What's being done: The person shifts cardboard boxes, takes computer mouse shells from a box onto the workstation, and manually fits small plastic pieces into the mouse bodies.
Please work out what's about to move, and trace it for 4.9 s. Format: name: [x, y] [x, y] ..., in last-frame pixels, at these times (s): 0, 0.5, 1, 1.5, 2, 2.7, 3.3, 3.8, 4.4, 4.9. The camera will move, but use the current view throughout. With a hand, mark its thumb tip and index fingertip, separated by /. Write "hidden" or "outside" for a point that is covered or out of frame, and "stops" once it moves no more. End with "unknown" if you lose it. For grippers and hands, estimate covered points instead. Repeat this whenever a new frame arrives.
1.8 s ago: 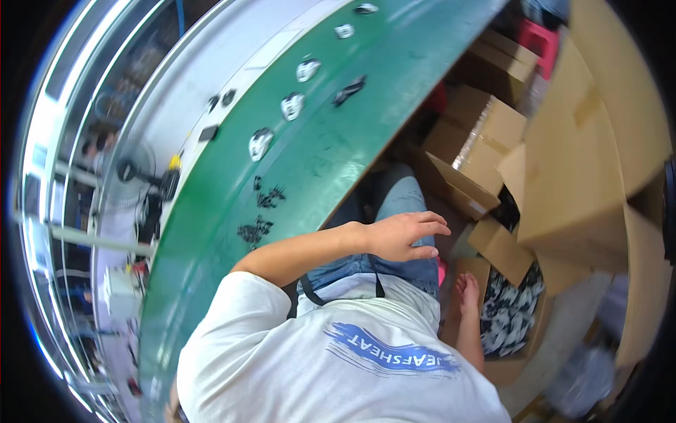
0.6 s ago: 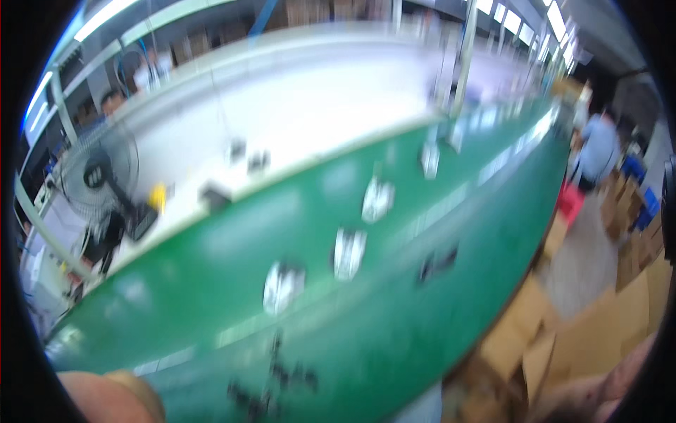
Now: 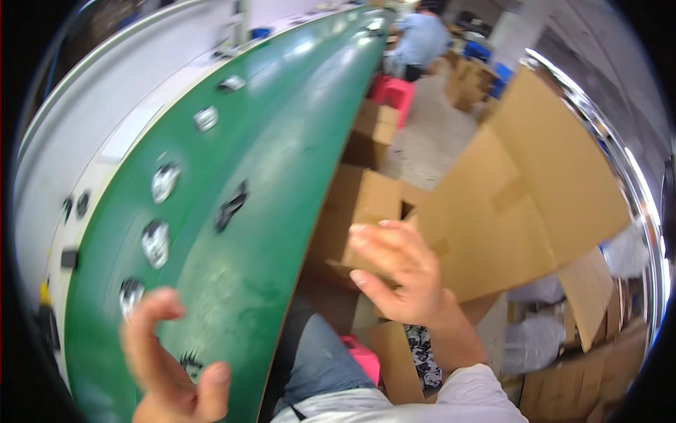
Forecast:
taped cardboard box: [518, 196] [518, 196] [590, 246] [585, 235] [539, 244] [535, 265] [523, 265] [545, 383] outside outside
left hand: [233, 372]/[178, 304] [321, 310]/[326, 292] [326, 294]/[328, 278] [343, 283]/[345, 261] [482, 94]/[475, 87] [501, 187]/[486, 170] [451, 209]/[440, 210] [479, 358]/[478, 348] outside/[409, 415] [423, 374]/[430, 366]
right hand: [372, 276]/[368, 243] [564, 241]/[601, 225] [588, 290]/[626, 281] [551, 302]/[592, 269] [512, 321]/[537, 290] [579, 365]/[581, 357] [504, 319]/[533, 324] outside outside outside

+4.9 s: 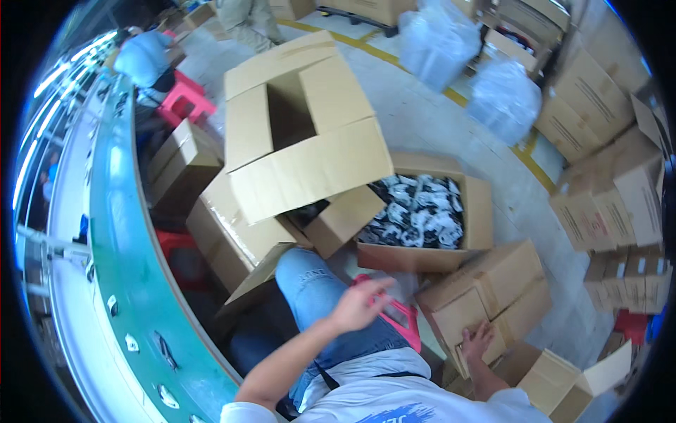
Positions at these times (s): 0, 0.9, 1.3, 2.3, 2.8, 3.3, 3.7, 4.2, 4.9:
taped cardboard box: [488, 301] [445, 346] [445, 346] [445, 346] [445, 346] [445, 346] [445, 346] [445, 346] hidden
cardboard box with loosely folded flaps: [301, 127] [314, 132] [362, 166] [557, 289] [567, 306] [578, 266] [539, 307] [504, 330] hidden
left hand: [387, 298]/[389, 280] [271, 242]/[229, 233] [244, 196]/[244, 194] [557, 175]/[558, 114] [546, 258]/[527, 209] [535, 223]/[523, 205] [528, 278]/[519, 240] [385, 239]/[383, 215] [193, 290]/[167, 275]
right hand: [465, 329]/[485, 319] [388, 158]/[394, 143] [488, 183]/[478, 192] [460, 400]/[469, 385] [512, 376]/[561, 336] [510, 387]/[525, 348] [503, 403]/[519, 395] [484, 383]/[482, 346] [297, 197]/[301, 190]

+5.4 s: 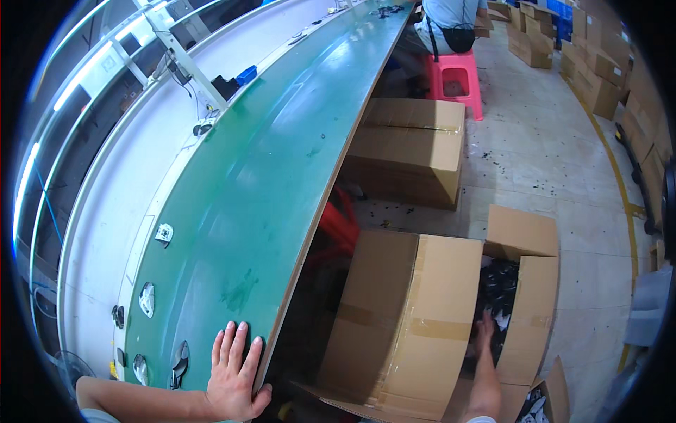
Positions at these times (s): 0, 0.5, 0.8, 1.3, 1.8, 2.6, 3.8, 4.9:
bunch of black plastic side pieces: hidden hidden hidden hidden hidden [485, 362] [174, 409] hidden
right hand: [453, 319]/[466, 307] [434, 319]/[452, 305] [435, 323]/[453, 309] [441, 339]/[459, 325] [450, 350]/[467, 336] [476, 364]/[495, 324] [318, 422]/[314, 416] [467, 282]/[482, 263]

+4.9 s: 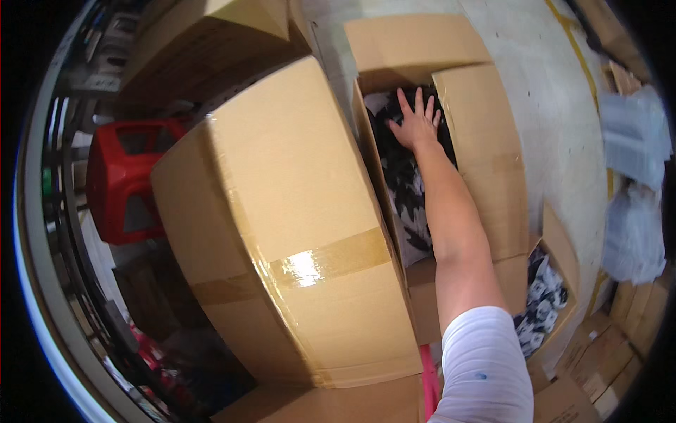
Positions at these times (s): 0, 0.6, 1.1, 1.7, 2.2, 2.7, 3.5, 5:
bunch of black plastic side pieces: hidden hidden hidden [414, 229] [414, 226] [490, 216] outside outside
left hand: outside/[159, 418] outside outside outside outside outside outside outside
right hand: [388, 125]/[400, 91] [388, 192]/[393, 161] [395, 238]/[401, 204] [403, 244]/[412, 219] [406, 235]/[413, 212] [499, 167]/[483, 177] outside [437, 380]/[438, 367]

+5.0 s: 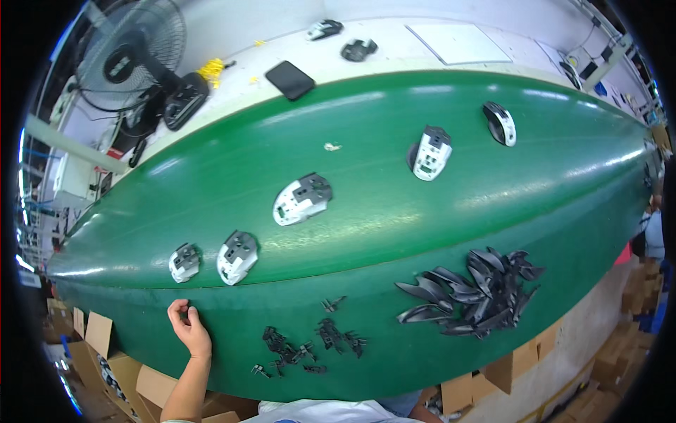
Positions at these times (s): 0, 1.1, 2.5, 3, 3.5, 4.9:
white and black mouse shell: [185, 261] [192, 250] [183, 232] [158, 228] [177, 256] [285, 345]
black plastic side piece: hidden hidden hidden hidden [427, 280] [311, 357]
left hand: [191, 307]/[186, 301] [205, 252]/[180, 230] [179, 226]/[196, 210] [154, 218]/[169, 193] [165, 232]/[193, 219] [278, 315]/[311, 304]
right hand: [394, 392]/[397, 388] [426, 400]/[433, 381] [300, 117]/[311, 86] [423, 304]/[436, 281] [433, 289]/[437, 278] [321, 352]/[319, 339]

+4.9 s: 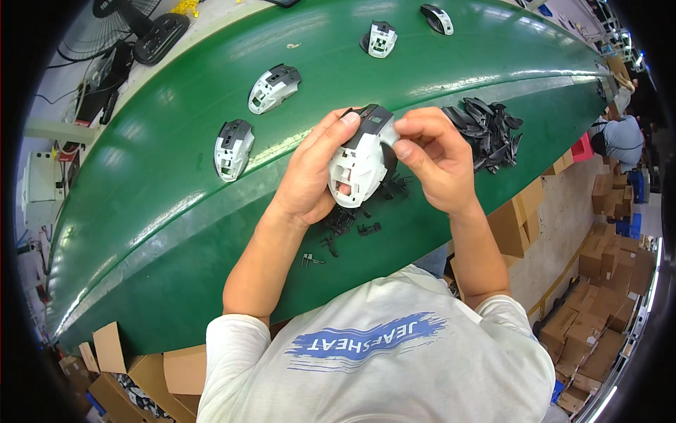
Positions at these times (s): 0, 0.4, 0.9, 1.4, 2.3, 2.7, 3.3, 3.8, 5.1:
white and black mouse shell: [360, 157] [374, 150] [378, 164] [369, 147] [373, 144] [371, 153] [341, 150] [322, 148] [373, 169]
black plastic side piece: [389, 161] [402, 151] [423, 151] hidden hidden hidden [370, 108] [390, 115] [422, 157]
left hand: [353, 116]/[371, 114] [365, 118]/[375, 109] [374, 134]/[370, 111] [370, 118]/[366, 111] [375, 132]/[357, 111] [369, 126]/[371, 120] [311, 134]/[337, 112] [280, 130]/[308, 130] [313, 123]/[357, 142]
right hand: [397, 151]/[396, 129] [400, 131]/[406, 101] [437, 116]/[424, 130] [403, 103]/[389, 82] [405, 91]/[377, 79] [408, 121]/[382, 97] [380, 129]/[374, 86] [363, 141]/[382, 83] [410, 180]/[420, 125]

